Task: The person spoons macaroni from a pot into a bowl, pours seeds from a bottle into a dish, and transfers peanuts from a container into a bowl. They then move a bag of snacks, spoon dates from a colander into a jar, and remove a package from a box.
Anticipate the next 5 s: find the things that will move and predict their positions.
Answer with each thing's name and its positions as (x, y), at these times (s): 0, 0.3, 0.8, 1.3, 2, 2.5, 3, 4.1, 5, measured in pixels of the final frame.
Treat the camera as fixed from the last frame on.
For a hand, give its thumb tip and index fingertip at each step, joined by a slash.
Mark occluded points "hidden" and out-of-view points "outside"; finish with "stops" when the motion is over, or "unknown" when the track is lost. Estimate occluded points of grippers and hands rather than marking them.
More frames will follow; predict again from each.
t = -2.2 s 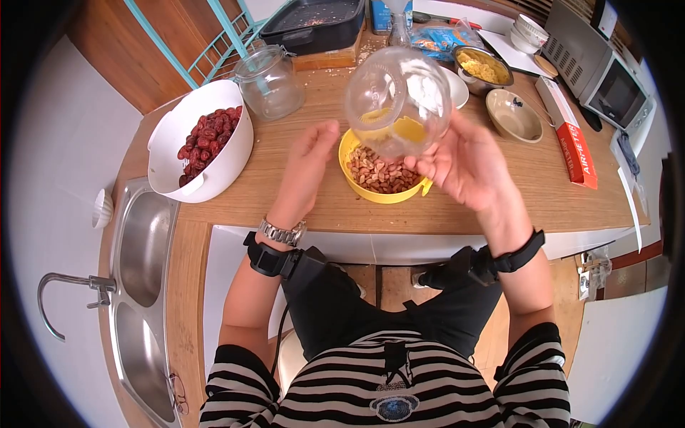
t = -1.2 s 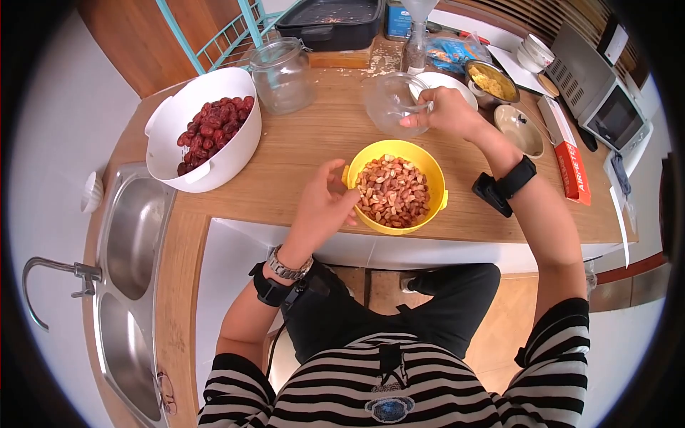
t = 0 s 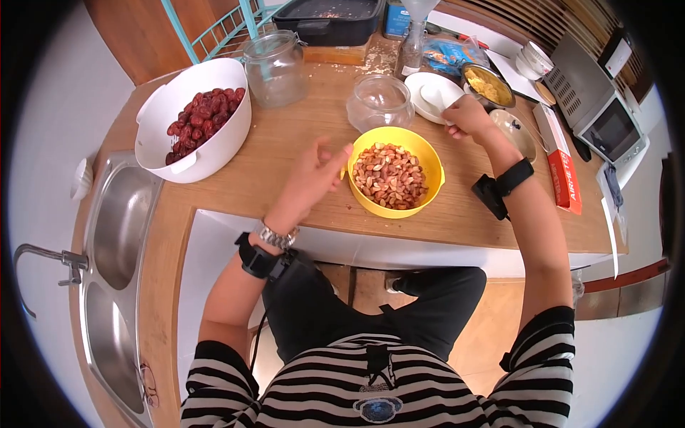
white soup spoon: (437, 102) (440, 67) (429, 125) (410, 141) (405, 139) (413, 81) (409, 133) (413, 76) (395, 163)
yellow plastic bowl: (395, 172) (395, 172) (395, 172) (391, 167) (378, 166) stops
left hand: (348, 148)/(332, 144) (335, 89)/(328, 98) (349, 74)/(348, 90) (362, 145)/(353, 158) (353, 142)/(360, 150) stops
right hand: (443, 112)/(446, 121) (471, 78)/(468, 85) (451, 107)/(447, 105) (424, 123)/(421, 125) (438, 104)/(430, 111) (450, 81)/(438, 78) (436, 115)/(428, 115) (458, 79)/(443, 76) (421, 136)/(412, 142)

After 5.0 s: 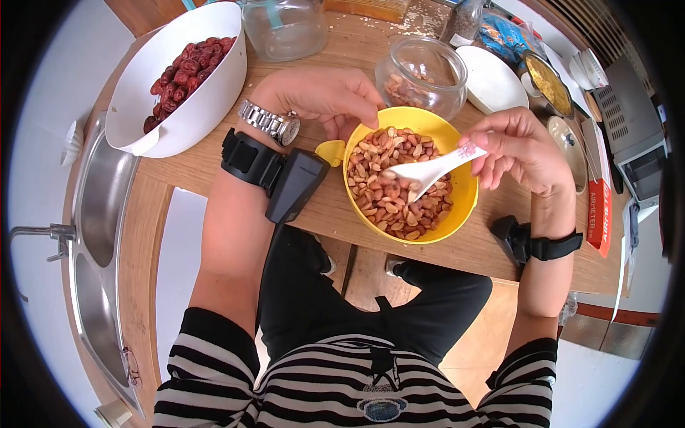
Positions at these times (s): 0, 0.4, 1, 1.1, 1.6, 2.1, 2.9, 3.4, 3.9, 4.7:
white soup spoon: (436, 168) (461, 112) (483, 59) (475, 91) (442, 177) (464, 113) (469, 143) (426, 178) (475, 109) (467, 168)
right hand: (480, 140)/(464, 143) (524, 89)/(503, 91) (549, 87)/(532, 70) (545, 99)/(529, 88) (481, 133)/(471, 136) (518, 88)/(500, 91) (524, 104)/(509, 103) (478, 151)/(464, 155) (541, 102)/(520, 101) (523, 146)/(512, 141)

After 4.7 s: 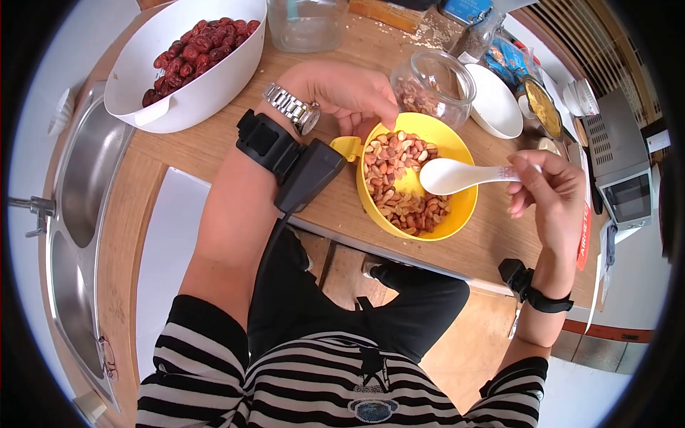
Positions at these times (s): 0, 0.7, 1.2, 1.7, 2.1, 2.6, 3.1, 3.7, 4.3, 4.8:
white soup spoon: (471, 175) (448, 163) (494, 72) (463, 158) (429, 193) (496, 106) (489, 111) (438, 199) (484, 110) (494, 98)
right hand: (523, 161)/(513, 156) (514, 157)/(497, 156) (540, 102)/(531, 89) (513, 172)/(505, 160) (490, 184)/(473, 183) (556, 130)/(540, 119) (550, 145)/(546, 134) (491, 187)/(477, 188) (545, 129)/(527, 121) (551, 143)/(545, 127)

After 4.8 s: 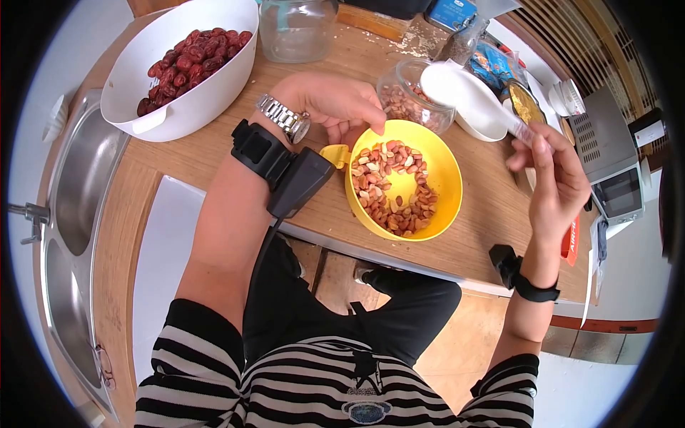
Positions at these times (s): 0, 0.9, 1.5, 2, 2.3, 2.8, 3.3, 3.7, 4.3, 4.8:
white soup spoon: (475, 103) (431, 181) (480, 85) (449, 159) (454, 195) (434, 188) (480, 88) (471, 111) (412, 202) (473, 123)
right hand: (531, 142)/(526, 127) (493, 174)/(477, 174) (518, 109)/(514, 97) (505, 185)/(496, 170) (497, 191)/(492, 181) (495, 171)/(478, 173) (531, 111)/(518, 103) (530, 146)/(527, 129) (467, 200)/(454, 194) (535, 143)/(519, 136)

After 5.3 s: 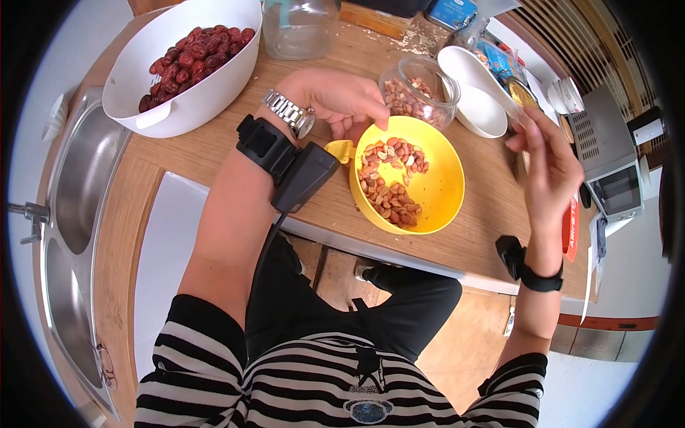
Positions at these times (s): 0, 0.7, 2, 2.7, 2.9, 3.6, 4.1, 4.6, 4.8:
white soup spoon: (484, 82) (415, 199) (457, 143) (412, 194) (421, 188) (474, 78) (461, 157) (418, 202) (420, 195)
right hand: (527, 129)/(524, 111) (473, 196)/(459, 192) (518, 162)/(511, 150) (468, 197)/(455, 191) (483, 190)/(467, 185) (517, 108)/(511, 94) (528, 173)/(518, 160) (474, 204)/(463, 196) (482, 193)/(466, 188)

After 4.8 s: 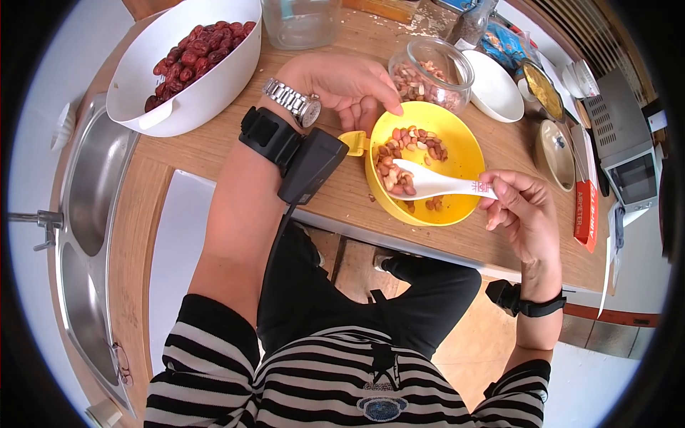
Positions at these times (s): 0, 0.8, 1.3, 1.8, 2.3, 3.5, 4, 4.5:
white soup spoon: (437, 184) (495, 59) (484, 177) (428, 161) (454, 166) (464, 145) (437, 193) (496, 90)
right hand: (501, 181)/(485, 176) (536, 100)/(534, 82) (519, 186)/(518, 177) (481, 171)/(475, 163) (520, 161)/(505, 160) (515, 171)/(510, 163) (500, 187)/(485, 184) (558, 117)/(541, 105)

